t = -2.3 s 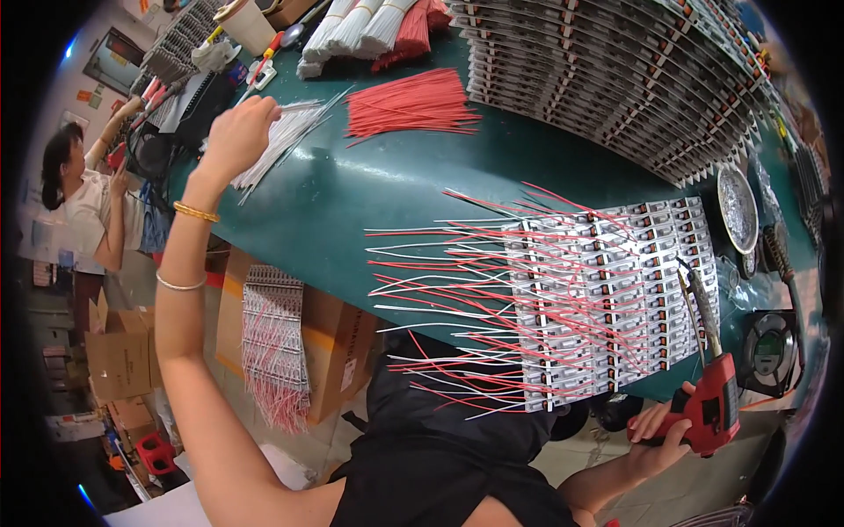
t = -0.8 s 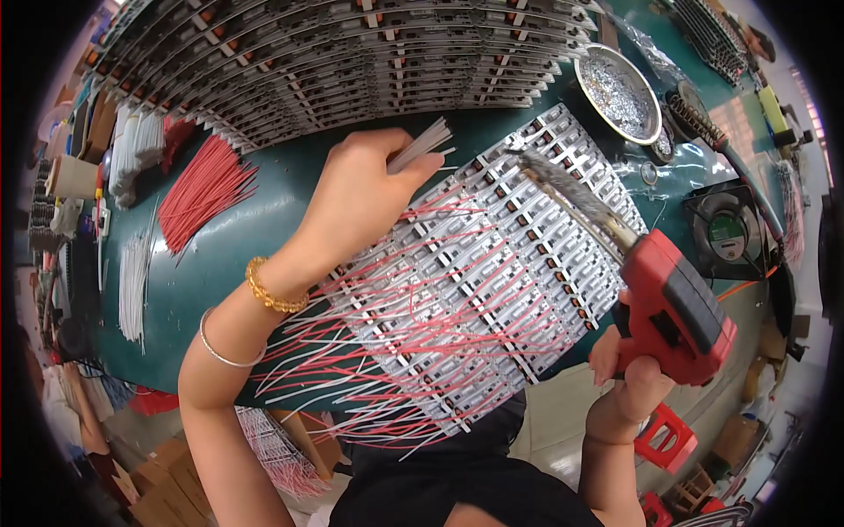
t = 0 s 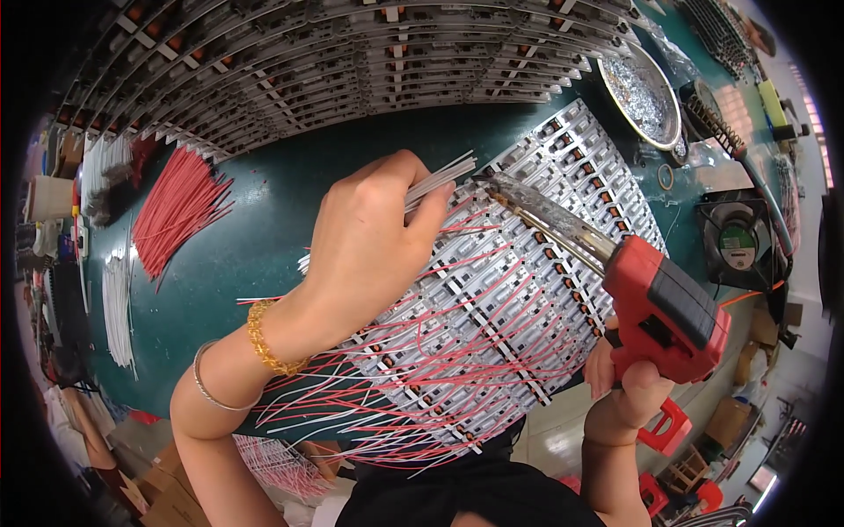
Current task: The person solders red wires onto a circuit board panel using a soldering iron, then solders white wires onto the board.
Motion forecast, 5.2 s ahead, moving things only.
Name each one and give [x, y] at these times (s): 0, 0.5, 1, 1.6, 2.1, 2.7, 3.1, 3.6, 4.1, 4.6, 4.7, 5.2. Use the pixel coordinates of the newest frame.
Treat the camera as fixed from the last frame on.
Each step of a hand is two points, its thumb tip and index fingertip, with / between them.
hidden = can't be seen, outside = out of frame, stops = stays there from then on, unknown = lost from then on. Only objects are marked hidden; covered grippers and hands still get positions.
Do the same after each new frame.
red soldering gun: [641, 283] [633, 277] [696, 308] [752, 226] [666, 317] [643, 311] [646, 321] [658, 326] [637, 331] [651, 336] [660, 342] [646, 346]
small bunch of white wires: [435, 180] [438, 180] [445, 179] [389, 134] [453, 167] [460, 190] [464, 197] [471, 205] [483, 209] [476, 204] [440, 171] [490, 225]
left hand: [444, 190]/[419, 193] [441, 192]/[418, 194] [447, 191]/[421, 194] [388, 147]/[389, 137] [449, 188]/[429, 182] [458, 204]/[436, 195] unknown
right hand: [648, 372]/[614, 314] [635, 369]/[612, 302] [691, 400]/[657, 316] [744, 264]/[724, 228] [665, 407]/[631, 321] [641, 398]/[607, 339] [613, 403]/[610, 343] [652, 410]/[618, 337] [613, 406]/[605, 363] [644, 417]/[612, 345] [652, 419]/[619, 346] [643, 422]/[606, 358]

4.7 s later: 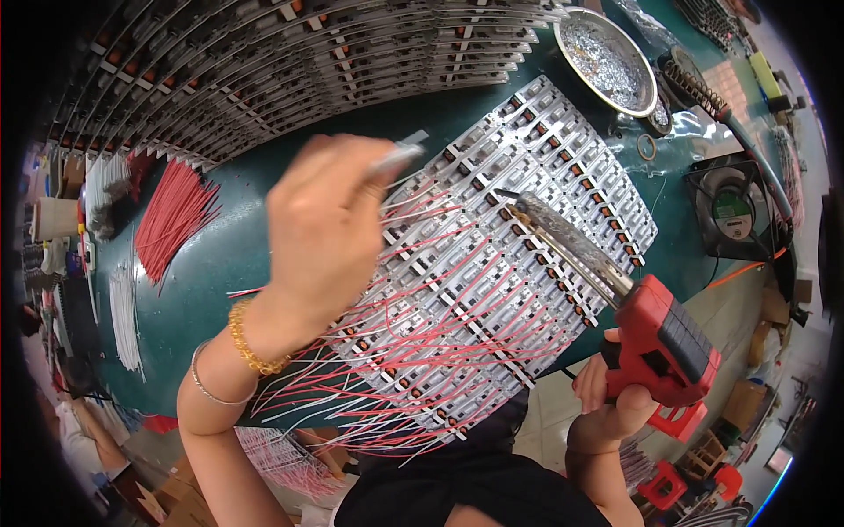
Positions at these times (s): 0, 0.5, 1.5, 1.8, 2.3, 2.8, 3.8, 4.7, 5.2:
red soldering gun: [649, 318] [635, 322] [631, 334] [632, 332] [641, 344] [641, 344] [641, 347] [637, 352] [642, 359]
small bunch of white wires: [396, 158] [455, 207] [462, 206] [454, 206] [378, 143] [468, 218] [475, 235] [486, 245] [486, 246]
left hand: [391, 174]/[397, 165] [442, 220]/[432, 212] [442, 219]/[433, 210] [443, 218]/[431, 213] [383, 165]/[380, 171] [455, 232]/[440, 223] [455, 240]/[456, 230] [463, 259]/[450, 251] [461, 264]/[447, 254]
right hand: [643, 400]/[609, 325] [634, 404]/[595, 339] [594, 410]/[591, 348] [613, 412]/[598, 339] [620, 413]/[599, 341] [629, 421]/[596, 346] [627, 423]/[598, 350] [627, 424]/[597, 363] [624, 429]/[600, 359]

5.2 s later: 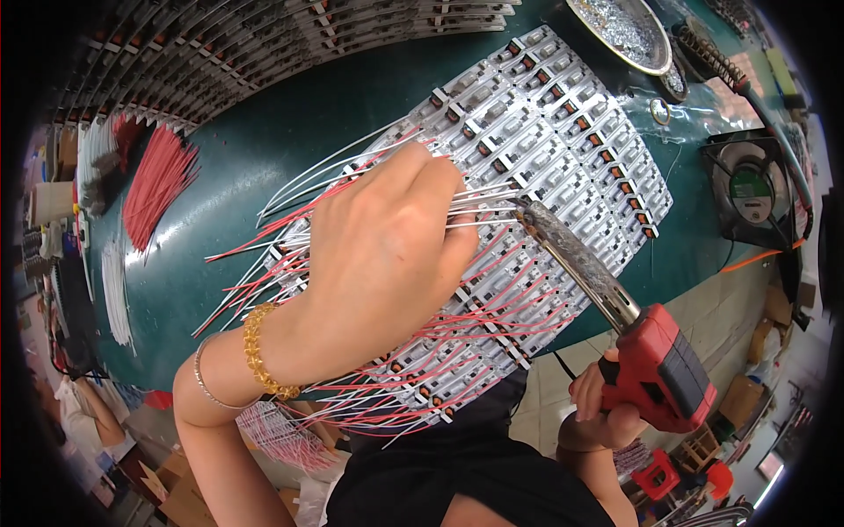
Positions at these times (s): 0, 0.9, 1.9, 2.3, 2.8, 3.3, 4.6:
red soldering gun: [651, 343] [652, 352] [633, 338] [646, 353] [655, 364] [640, 359] [649, 376]
small bunch of white wires: [477, 203] [482, 214] [490, 217] [485, 220] [497, 234] [496, 238] [512, 258]
left hand: [449, 223]/[432, 211] [465, 226]/[451, 223] [470, 233]/[453, 228] [465, 233]/[453, 225] [486, 249]/[473, 239] [477, 247]/[467, 239] [481, 262]/[480, 258]
right hand: [627, 422]/[604, 339] [639, 429]/[608, 352] [596, 417]/[596, 352] [627, 430]/[599, 351] [639, 437]/[612, 358] [616, 435]/[597, 367] [624, 446]/[604, 371]

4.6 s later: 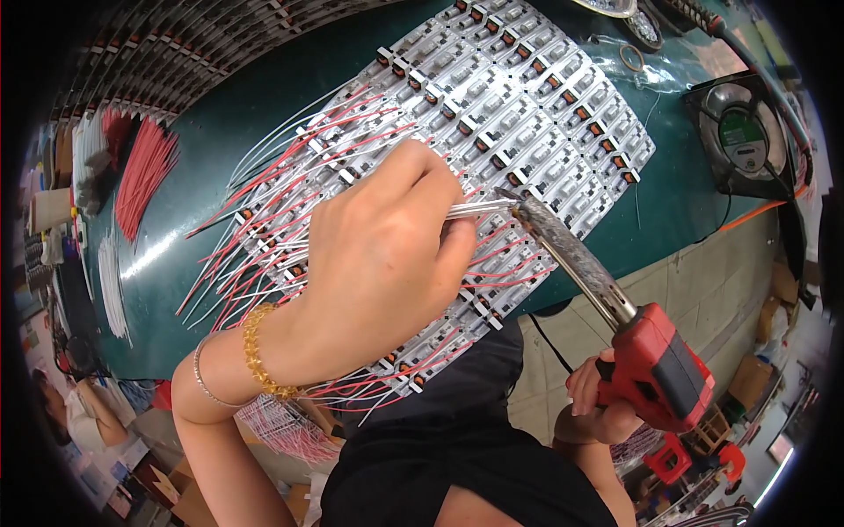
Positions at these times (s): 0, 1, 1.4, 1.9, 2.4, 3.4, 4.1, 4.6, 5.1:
red soldering gun: [648, 341] [660, 345] [645, 342] [647, 346] [645, 345] [644, 358] [664, 364] [648, 368] [652, 374]
small bunch of white wires: [475, 208] [489, 215] [485, 221] [486, 220] [486, 219] [497, 241] [502, 241] [507, 243] [520, 243]
left hand: [442, 214]/[439, 209] [475, 229]/[461, 222] [472, 223]/[455, 219] [470, 221]/[456, 218] [470, 221]/[455, 215] [484, 238]/[471, 239] [496, 256]/[492, 244] [506, 245]/[486, 248] [502, 244]/[492, 246]
right hand: [622, 422]/[597, 338] [644, 423]/[615, 339] [628, 422]/[596, 347] [625, 426]/[602, 346] [627, 426]/[598, 337] [623, 432]/[597, 360] [645, 434]/[619, 354] [633, 447]/[607, 367] [629, 448]/[612, 364]

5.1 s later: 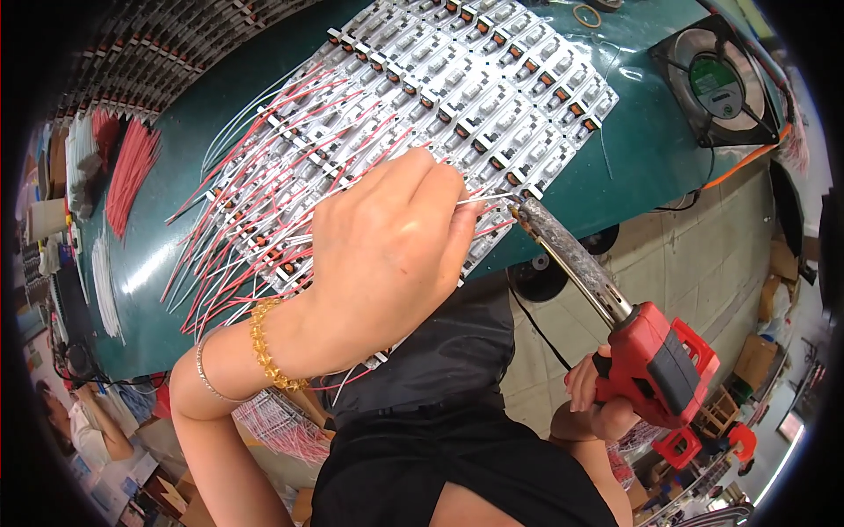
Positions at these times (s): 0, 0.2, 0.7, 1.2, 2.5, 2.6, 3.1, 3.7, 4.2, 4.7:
red soldering gun: [642, 339] [654, 344] [637, 342] [643, 345] [676, 290] [689, 258] [616, 173] [615, 232] [508, 97] [513, 117]
small bunch of white wires: [475, 200] [479, 197] [482, 225] [484, 222] [471, 222] [461, 223] [346, 206] [213, 104] [278, 94] [280, 93]
left hand: [458, 204]/[445, 205] [449, 202]/[447, 195] [466, 224]/[456, 224] [464, 224]/[456, 225] [422, 227]/[417, 228] [411, 225]/[407, 225] [316, 220]/[314, 215] [209, 107]/[212, 114] [279, 93]/[279, 98] [280, 91]/[282, 99]
right hand: [624, 423]/[598, 331] [630, 425]/[605, 328] [625, 423]/[594, 345] [624, 423]/[598, 349] [664, 374]/[615, 284] [679, 343]/[628, 253] [637, 290]/[545, 203] [523, 357]/[548, 213] [521, 213]/[506, 163] [506, 233]/[512, 196]

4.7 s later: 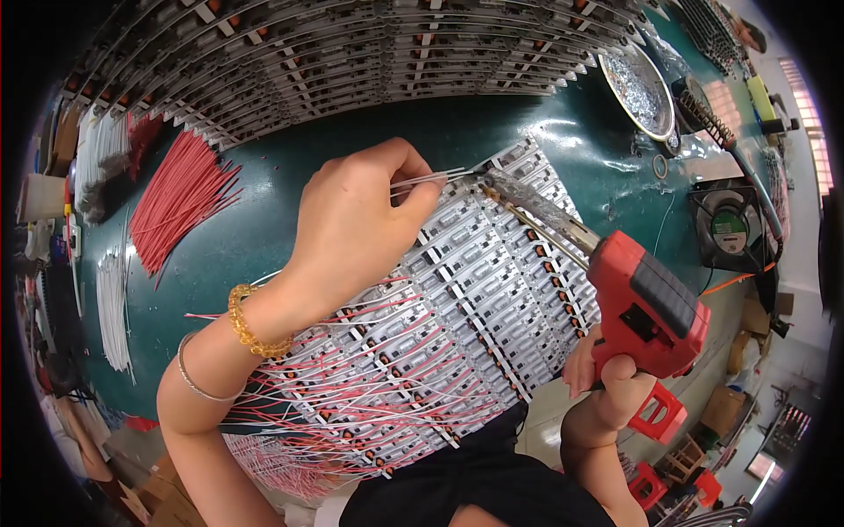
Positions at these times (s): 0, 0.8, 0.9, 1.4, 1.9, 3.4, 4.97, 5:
red soldering gun: [624, 275] [636, 294] [642, 297] [626, 291] [625, 313] [617, 322] [752, 317] [760, 304]
small bunch of white wires: [425, 180] [409, 186] [413, 185] [439, 199] [436, 199] [459, 216] hidden hidden
left hand: [432, 183]/[418, 184] [430, 185]/[415, 180] [433, 187]/[419, 184] [452, 200]/[439, 197] [451, 200]/[437, 193] [462, 215]/[448, 212] stops
right hand: [625, 365]/[599, 319] [632, 381]/[604, 310] [634, 384]/[608, 312] [625, 370]/[597, 321] [616, 393]/[598, 328] [593, 402]/[590, 343] [698, 356]/[702, 302] [712, 329]/[713, 284]

